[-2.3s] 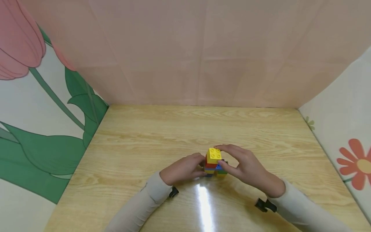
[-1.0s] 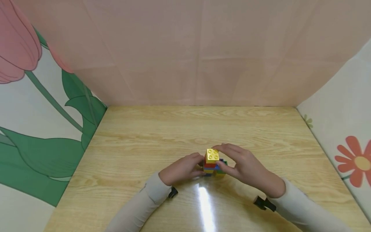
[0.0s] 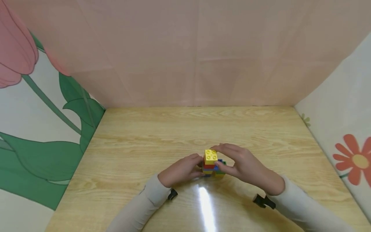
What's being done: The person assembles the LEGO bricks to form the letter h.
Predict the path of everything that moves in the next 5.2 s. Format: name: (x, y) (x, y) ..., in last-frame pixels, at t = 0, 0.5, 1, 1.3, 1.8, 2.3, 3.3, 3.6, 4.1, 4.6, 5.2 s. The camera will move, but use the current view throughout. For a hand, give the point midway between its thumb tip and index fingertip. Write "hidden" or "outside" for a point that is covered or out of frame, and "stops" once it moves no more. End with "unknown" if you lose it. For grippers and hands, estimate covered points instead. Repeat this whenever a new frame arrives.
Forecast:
right hand: (220, 158) (220, 158) (220, 157) (220, 157) (221, 158) (221, 158) (221, 158) (221, 157) (233, 157) (236, 165) (234, 166)

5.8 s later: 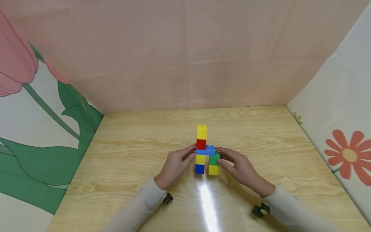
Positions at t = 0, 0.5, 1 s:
multicolored LEGO assembly: (206, 157) (203, 151) (202, 150)
right hand: (224, 155) (219, 147) (217, 146)

